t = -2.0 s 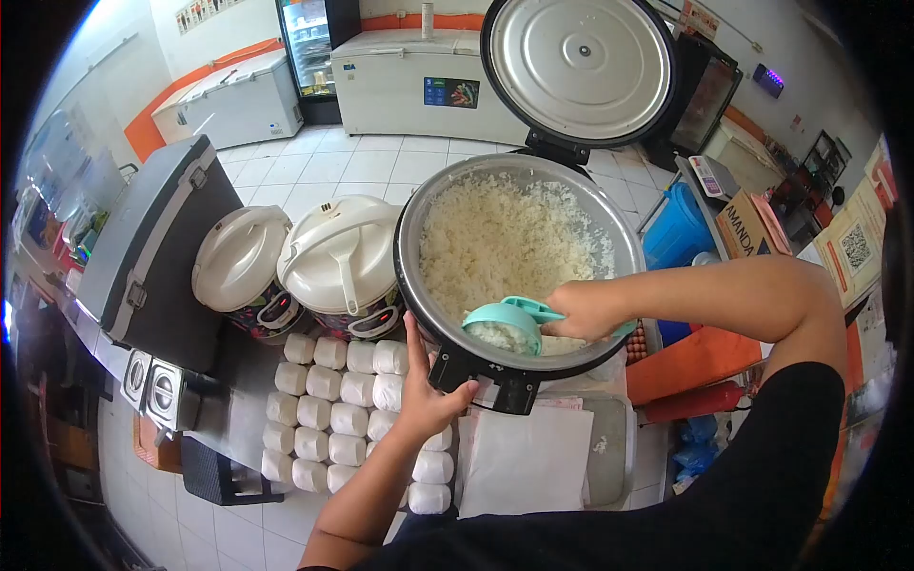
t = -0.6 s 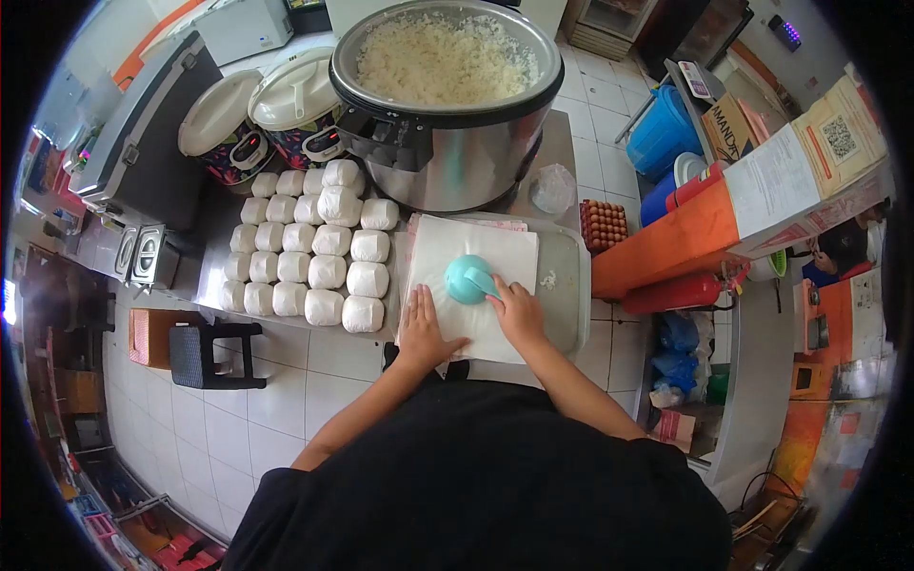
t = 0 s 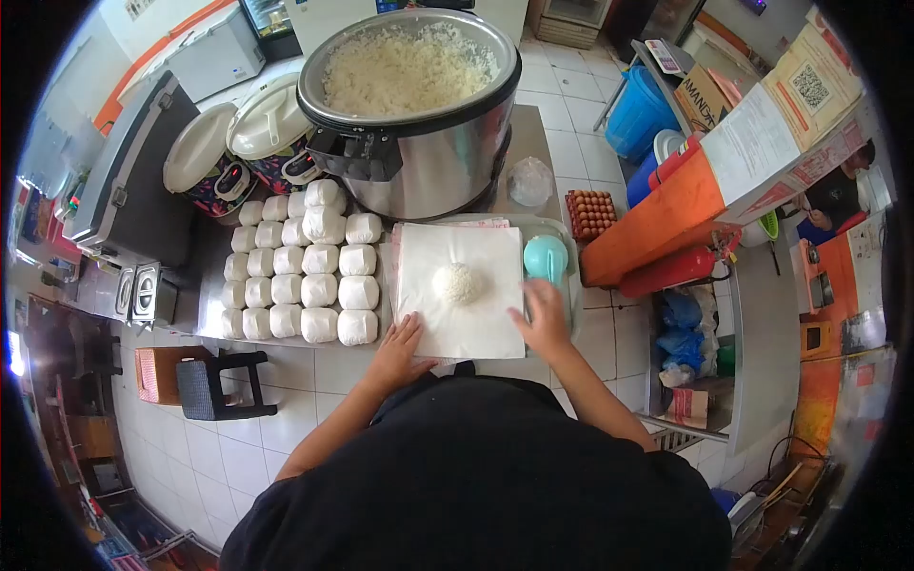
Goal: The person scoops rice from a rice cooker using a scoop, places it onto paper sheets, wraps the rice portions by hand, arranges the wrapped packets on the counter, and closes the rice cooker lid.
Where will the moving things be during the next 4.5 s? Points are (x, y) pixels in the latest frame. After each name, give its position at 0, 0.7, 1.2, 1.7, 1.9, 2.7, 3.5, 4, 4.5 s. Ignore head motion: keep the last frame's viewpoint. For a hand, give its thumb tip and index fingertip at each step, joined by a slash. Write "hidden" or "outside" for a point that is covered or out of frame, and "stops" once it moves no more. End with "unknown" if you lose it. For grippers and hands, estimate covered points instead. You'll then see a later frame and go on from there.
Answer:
white paper rice wrapper: (458, 291) (458, 291) (460, 294) (460, 287) (460, 287) (460, 282) (446, 252) (443, 334) (454, 311)
left hand: (435, 363)/(419, 324) (424, 359)/(423, 327) (422, 357)/(422, 325) (437, 352)/(432, 304) (435, 342)/(440, 301) (425, 273)/(415, 277) (433, 271)/(425, 261) (419, 329)/(427, 326) (426, 319)/(427, 312)
right hand: (512, 311)/(526, 281) (479, 339)/(485, 327) (474, 328)/(483, 322) (478, 311)/(488, 312) (477, 307)/(487, 308) (488, 276)/(494, 286) (471, 279)/(471, 271) (473, 329)/(470, 327) (482, 318)/(477, 309)

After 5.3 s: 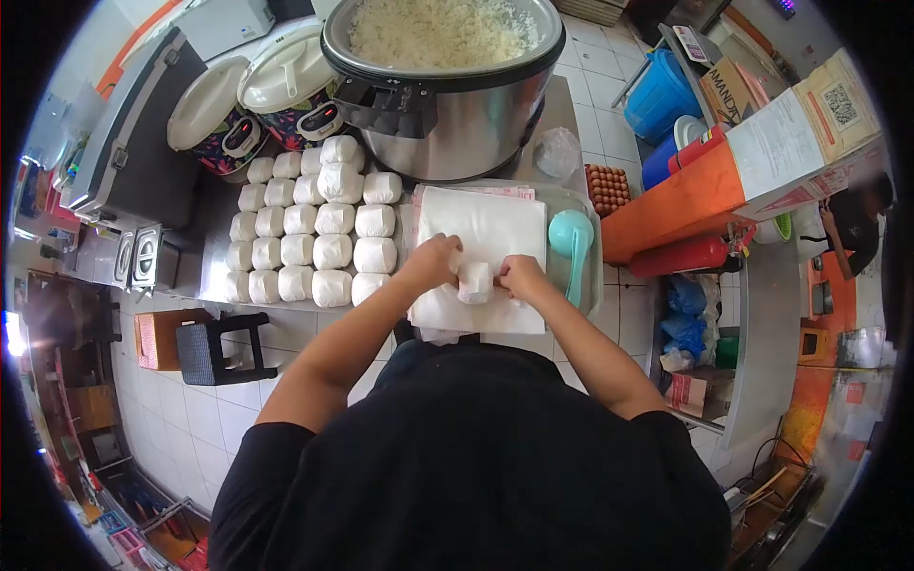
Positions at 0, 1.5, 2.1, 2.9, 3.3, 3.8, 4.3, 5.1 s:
teal rice scoop: (573, 241) (573, 241) (573, 241) (585, 117) (389, 29) (407, 77) (407, 53) (408, 65)
white paper rice wrapper: (476, 281) (373, 189) (372, 181) stops
left hand: (455, 283)/(456, 263) (283, 214)/(282, 191) (291, 266)/(279, 243) (376, 230)/(361, 197) (380, 104)/(318, 65) (378, 105)/(328, 72) (376, 100)/(320, 60) (377, 99)/(319, 65)
right hand: (500, 280)/(503, 279) (356, 212)/(362, 172) (368, 197)/(363, 177) (575, 142)/(603, 111) (405, 11)/(415, 10) (415, 81)/(437, 83) (427, 31)/(436, 35) (428, 56)/(458, 62)

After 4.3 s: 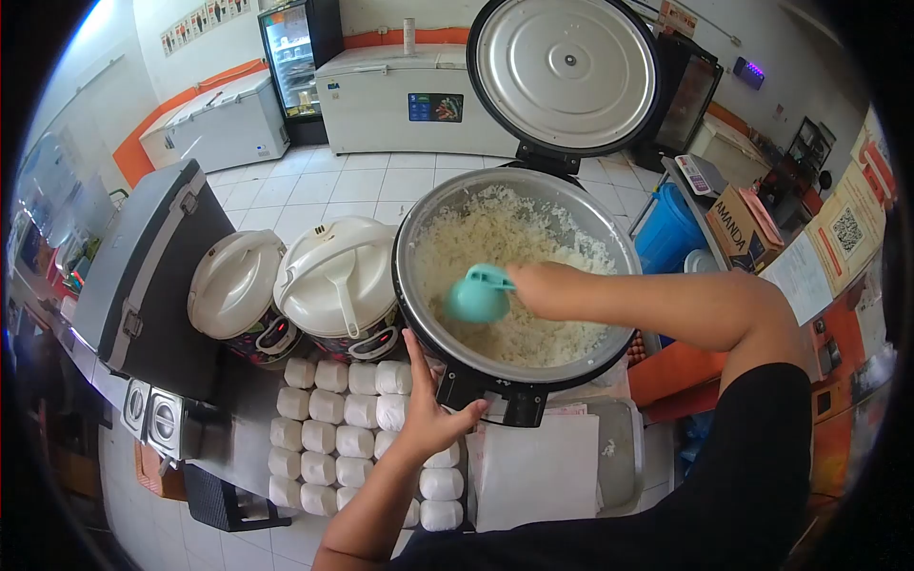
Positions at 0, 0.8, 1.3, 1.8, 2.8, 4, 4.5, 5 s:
teal rice scoop: (481, 293) (499, 333) (581, 339) (554, 460) (606, 451) stops
left hand: (486, 403)/(404, 327) (487, 402)/(402, 331) (483, 437)/(418, 382) (531, 522)/(504, 477) (528, 531)/(513, 492) (502, 518)/(510, 503) (518, 463)/(506, 460) (515, 493)/(506, 472)
right hand: (514, 282)/(519, 282) (535, 344)/(561, 346) (609, 378)/(600, 394) (574, 460)/(583, 463) (610, 475)/(619, 471) (566, 508)/(569, 503) (567, 455)/(571, 457) (557, 474)/(564, 456)

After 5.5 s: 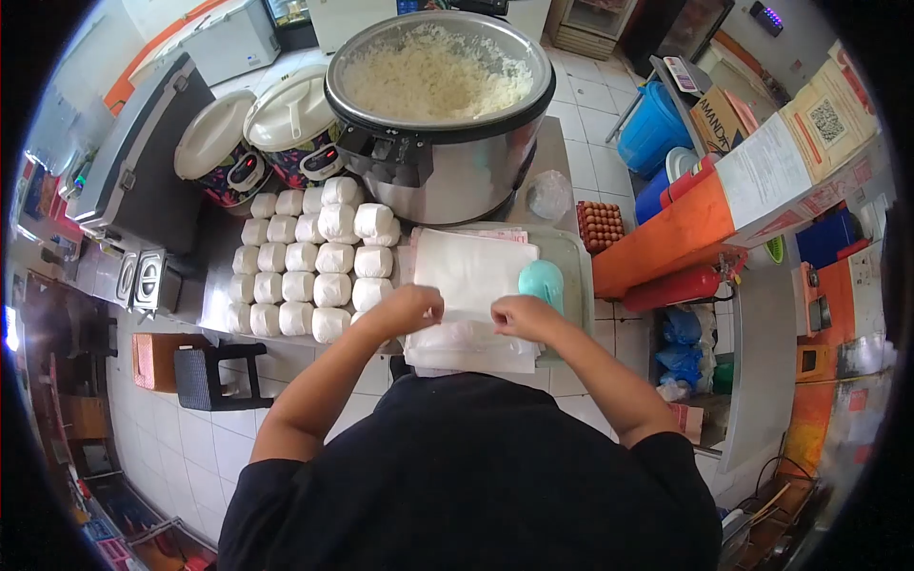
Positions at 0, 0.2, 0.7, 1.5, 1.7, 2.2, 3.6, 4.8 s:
teal rice scoop: (543, 284) (543, 284) (543, 284) (543, 284) (543, 284) (543, 284) (543, 284) (390, 47)
white paper rice wrapper: (467, 328) (467, 333) (467, 323) (468, 320) (468, 321) (463, 320) (359, 252) (368, 252)
left hand: (436, 321)/(433, 316) (435, 345)/(435, 345) (444, 336)/(442, 326) (448, 328)/(444, 326) (446, 321)/(441, 311) (457, 336)/(468, 323) (338, 288)/(335, 258) (356, 157)/(310, 125)
right hand: (499, 333)/(501, 321) (497, 346)/(497, 343) (495, 324)/(492, 316) (492, 321)/(493, 320) (492, 319)/(496, 319) (482, 308)/(481, 299) (341, 255)/(352, 230) (425, 39)/(429, 34)

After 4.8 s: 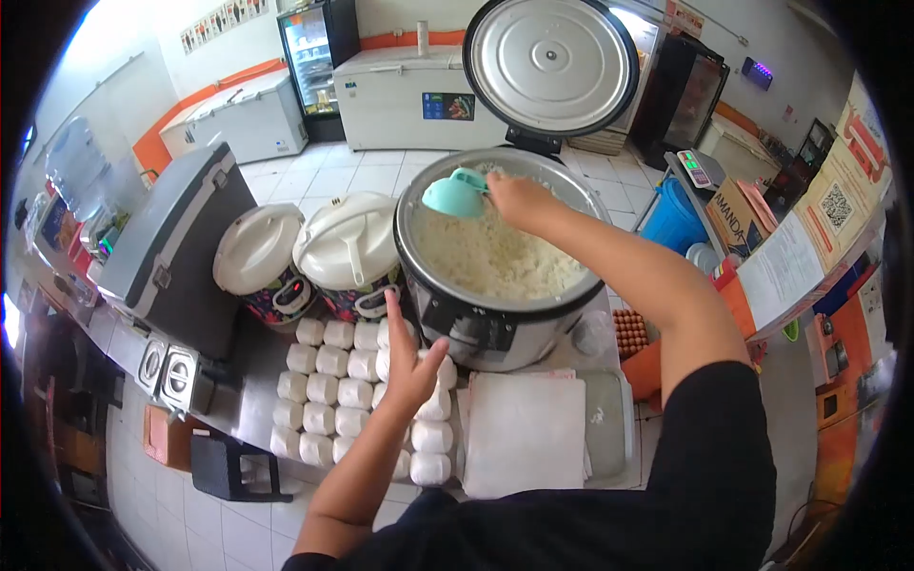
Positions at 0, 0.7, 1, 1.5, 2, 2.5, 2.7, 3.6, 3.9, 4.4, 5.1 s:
teal rice scoop: (457, 194) (485, 279) (443, 200) (461, 212) (444, 242) (495, 282) (490, 260) (476, 283) (495, 279) (556, 315) (532, 430)
left hand: (447, 339)/(391, 292) (430, 276)/(394, 241) (424, 280)/(397, 244) (427, 283)/(396, 248) (435, 283)/(399, 238) (420, 275)/(385, 247) (398, 273)/(376, 257) (438, 321)/(397, 272) (441, 313)/(397, 270) (441, 377)/(407, 338) (513, 482)/(478, 436)
right hand: (498, 194)/(500, 188) (507, 272)/(509, 267) (487, 201)/(485, 201) (493, 207)/(494, 207) (481, 231)/(478, 231) (524, 288)/(539, 290) (524, 260)/(535, 263) (507, 291)/(520, 292) (527, 284)/(548, 285) (590, 336)/(599, 348) (548, 447)/(551, 424)

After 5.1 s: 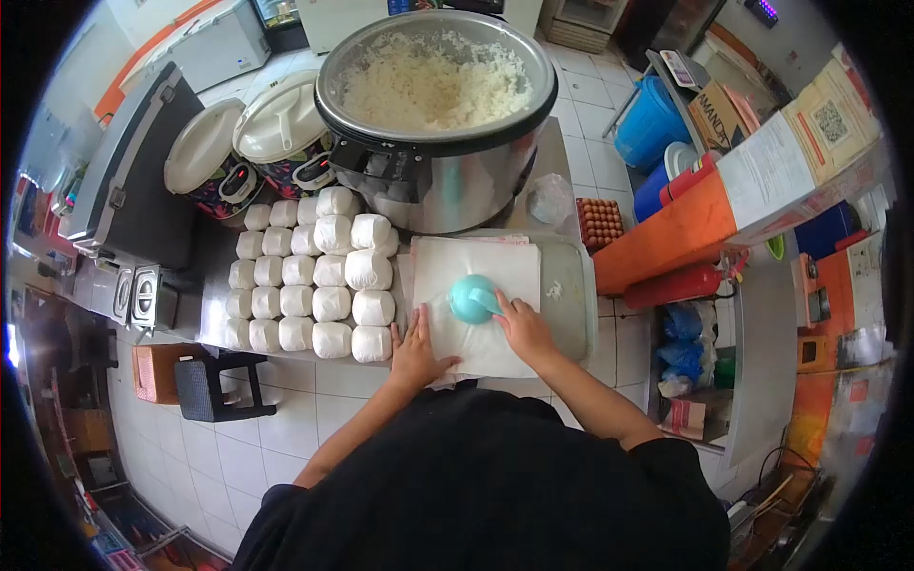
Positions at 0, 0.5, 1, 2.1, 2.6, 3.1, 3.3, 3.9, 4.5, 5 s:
teal rice scoop: (476, 298) (567, 275) stops
white paper rice wrapper: (476, 308) (476, 308) (474, 307) (470, 317) (472, 308) (466, 339) (467, 338) (465, 326) (471, 328) (429, 312)
left hand: (459, 360)/(419, 306) (457, 372)/(435, 328) (457, 381)/(437, 339) (438, 331)/(428, 326) (451, 282)/(454, 265) (438, 353)/(439, 353) (447, 353)/(446, 352) (445, 335)/(439, 325) (456, 335)/(468, 312) (426, 333)/(430, 325)
right hand: (496, 319)/(498, 293) (569, 306)/(581, 291) (502, 353)/(506, 346) (494, 324)/(502, 325) (498, 303)/(501, 289) (499, 350)/(497, 346) (494, 355)/(494, 351) (491, 328)/(494, 317) (491, 323)/(490, 316) (405, 329)/(434, 311)

